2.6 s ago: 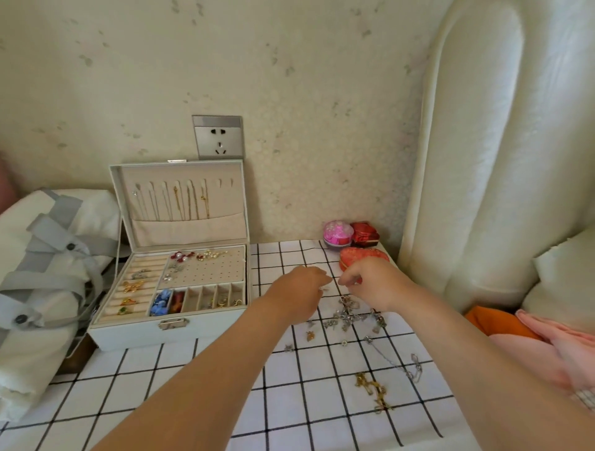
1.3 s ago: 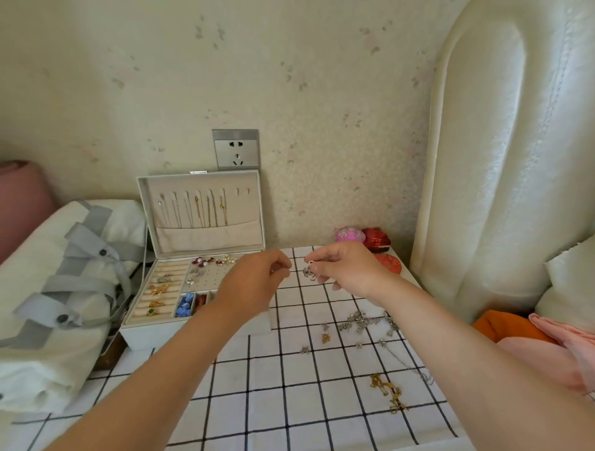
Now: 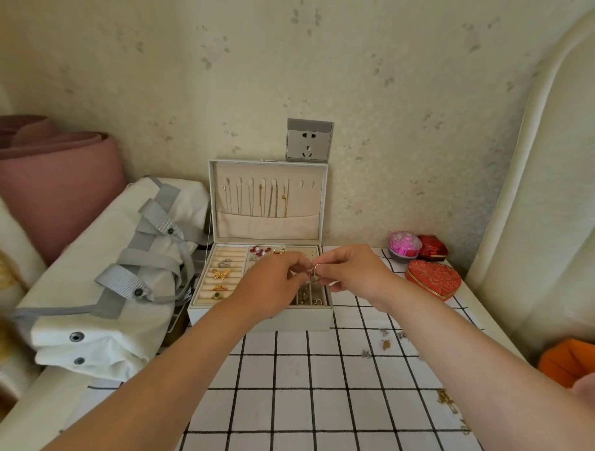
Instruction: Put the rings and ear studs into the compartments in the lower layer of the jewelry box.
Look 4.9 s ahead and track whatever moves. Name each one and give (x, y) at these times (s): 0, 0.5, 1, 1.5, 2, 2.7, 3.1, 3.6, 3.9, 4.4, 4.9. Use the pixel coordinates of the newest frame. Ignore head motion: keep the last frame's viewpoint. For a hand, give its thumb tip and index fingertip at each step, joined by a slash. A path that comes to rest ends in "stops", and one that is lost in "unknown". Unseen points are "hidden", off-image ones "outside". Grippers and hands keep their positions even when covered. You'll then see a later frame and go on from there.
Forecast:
silver hoop ring: (314, 273) (317, 281) (315, 284) (317, 299) stops
thin silver pendant necklace: (480, 386) (480, 386) (480, 386) (480, 386) (480, 386) (480, 386) (480, 386) (480, 386) (486, 390) (455, 354) (391, 285)
left hand: (306, 273)/(314, 268) (299, 284)/(311, 285) (302, 287)/(314, 282) (302, 289)/(311, 289) (307, 292)/(307, 282) (376, 292)/(379, 280) (410, 330)/(413, 324) (435, 336)/(442, 332) (460, 359)/(460, 352) (438, 311)/(440, 317) (365, 256)/(372, 266)
right hand: (316, 269)/(310, 265) (317, 281)/(318, 276) (318, 279)/(312, 283) (321, 291)/(310, 295) (326, 291)/(312, 295) (405, 292)/(390, 288) (435, 314)/(420, 313) (445, 337)/(438, 330) (458, 373)/(452, 366) (431, 327)/(433, 332) (396, 261)/(408, 284)

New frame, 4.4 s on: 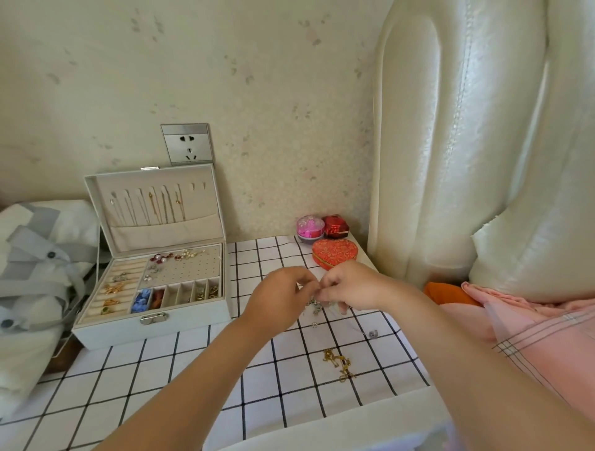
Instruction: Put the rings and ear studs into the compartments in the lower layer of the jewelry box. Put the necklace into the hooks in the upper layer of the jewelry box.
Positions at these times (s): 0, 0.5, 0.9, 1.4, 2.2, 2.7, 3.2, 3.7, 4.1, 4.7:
thin silver pendant necklace: (333, 316) (260, 266) (213, 251) (181, 241) (176, 239) (182, 231) (177, 190) (182, 184) (181, 192) (180, 204)
left hand: (315, 281)/(319, 287) (238, 245)/(247, 252) (167, 251)/(177, 263) (163, 256)/(168, 262) (164, 237)/(167, 245) (178, 206)/(189, 213) (161, 199)/(160, 200) (172, 187)/(177, 201) (173, 200)/(169, 212) (173, 204)/(192, 200)
right hand: (314, 296)/(317, 301) (265, 244)/(274, 262) (224, 233)/(226, 249) (198, 221)/(188, 234) (175, 213)/(168, 233) (177, 200)/(182, 222) (192, 177)/(189, 183) (196, 172)/(195, 179) (196, 192)/(198, 196) (173, 220)/(171, 226)

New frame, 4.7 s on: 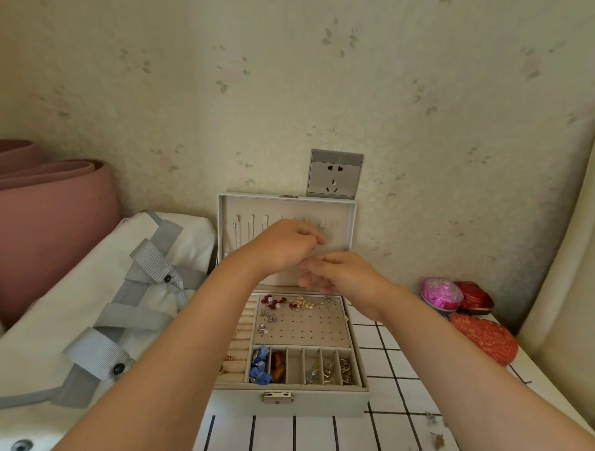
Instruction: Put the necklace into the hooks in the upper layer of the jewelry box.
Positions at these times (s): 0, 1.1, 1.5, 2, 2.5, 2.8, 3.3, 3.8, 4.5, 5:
left hand: (308, 244)/(328, 241) (332, 247)/(335, 248) (308, 252)/(312, 256) (310, 263)/(310, 259) (309, 268)/(308, 259) (309, 269)/(307, 263) (379, 287)/(378, 268) (459, 408)/(462, 391) (446, 409)/(455, 413) (393, 356)/(403, 357)
right hand: (305, 263)/(299, 269) (319, 281)/(312, 279) (325, 240)/(322, 246) (323, 254)/(313, 251) (322, 264)/(316, 265) (320, 277)/(317, 270) (388, 296)/(382, 285) (476, 413)/(459, 399) (465, 423)/(454, 423) (410, 370)/(403, 351)

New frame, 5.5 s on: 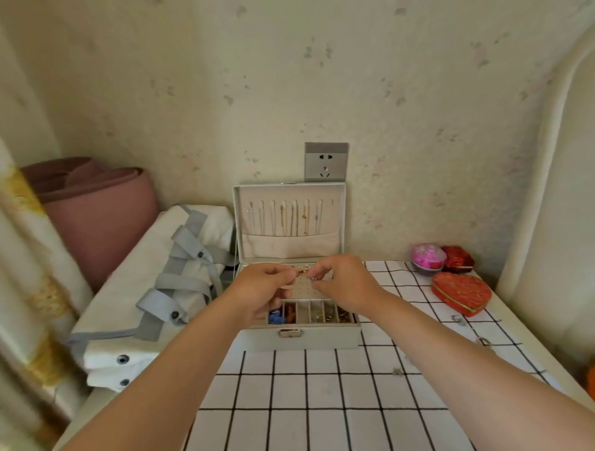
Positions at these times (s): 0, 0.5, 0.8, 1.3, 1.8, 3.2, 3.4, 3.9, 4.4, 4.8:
silver flower ear stud: (299, 272) (286, 269) (281, 257) (272, 253) (276, 270) (280, 288) (280, 288) hidden hidden hidden
silver flower ear stud: (313, 278) (290, 267) hidden hidden hidden (305, 288) (305, 288) (294, 272) (285, 260) (292, 275)
left hand: (293, 273)/(298, 274) (287, 266)/(289, 273) (283, 256)/(288, 261) (272, 251)/(274, 256) (274, 266)/(279, 266) (288, 286)/(288, 274) (288, 286)/(289, 274) (290, 276)/(294, 265) (286, 260)/(285, 260) (289, 275)/(290, 263)
right hand: (312, 283)/(305, 276) (293, 272)/(285, 258) (282, 255)/(277, 252) (272, 249)/(267, 244) (289, 255)/(283, 249) (299, 270)/(288, 269) (299, 277)/(295, 276) (297, 272)/(293, 269) (285, 266)/(283, 257) (298, 272)/(296, 272)

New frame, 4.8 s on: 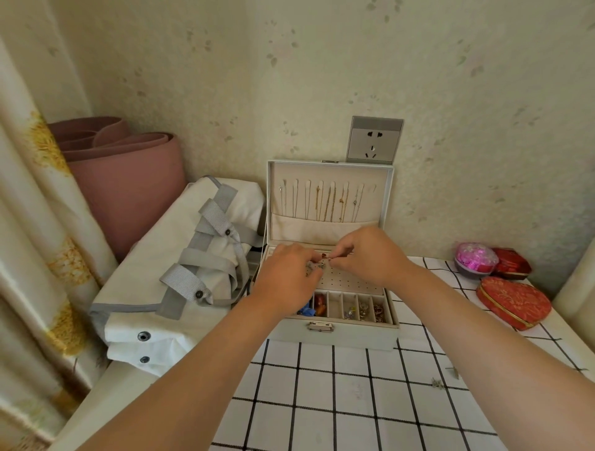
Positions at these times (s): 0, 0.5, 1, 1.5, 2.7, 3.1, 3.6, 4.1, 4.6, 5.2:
small gold ear stud: hidden hidden hidden (466, 380) hidden hidden hidden hidden (501, 370) (466, 331)
small crystal ear stud: hidden hidden hidden hidden hidden hidden hidden hidden (547, 388) (476, 324)
left hand: (321, 263)/(322, 250) (326, 280)/(327, 263) (329, 278)/(333, 258) (414, 310)/(418, 292) (513, 346)/(529, 319) (519, 334)/(523, 331) (509, 380)/(513, 378) (502, 367)/(501, 360) (498, 369)/(503, 363) (462, 337)/(462, 329)
right hand: (330, 261)/(328, 261) (332, 271)/(331, 273) (332, 272)/(332, 267) (430, 311)/(426, 305) (513, 332)/(511, 323) (530, 317)/(522, 306) (534, 361)/(521, 350) (520, 354)/(514, 349) (551, 383)/(549, 379) (483, 312)/(464, 318)

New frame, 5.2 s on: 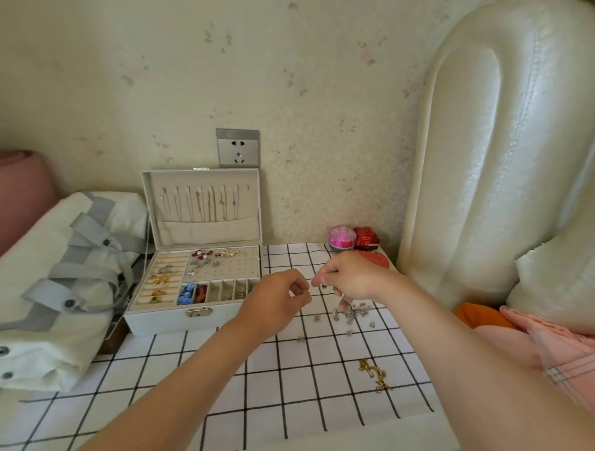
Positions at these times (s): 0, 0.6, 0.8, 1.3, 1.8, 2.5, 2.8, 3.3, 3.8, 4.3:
small gold ear stud: (308, 290) (222, 252) (218, 246) (213, 240) (217, 239) (222, 221) (236, 246) (233, 250) (233, 250) hidden
small crystal ear stud: (321, 285) (226, 246) (225, 244) (245, 240) (240, 245) (229, 223) (248, 231) (245, 242) (245, 249) (245, 251)
left hand: (310, 296)/(310, 290) (230, 257)/(223, 254) (225, 251)/(218, 247) (219, 242)/(219, 238) (222, 242)/(224, 237) (234, 226)/(226, 214) (235, 250)/(241, 244) (236, 253)/(242, 243) stops
right hand: (324, 275)/(314, 282) (226, 246)/(221, 246) (224, 246)/(218, 245) (248, 239)/(244, 242) (241, 246)/(238, 248) (227, 223)/(228, 223) (249, 232)/(248, 230) (247, 244)/(244, 242) (249, 250)/(246, 251) (250, 251)/(248, 256)

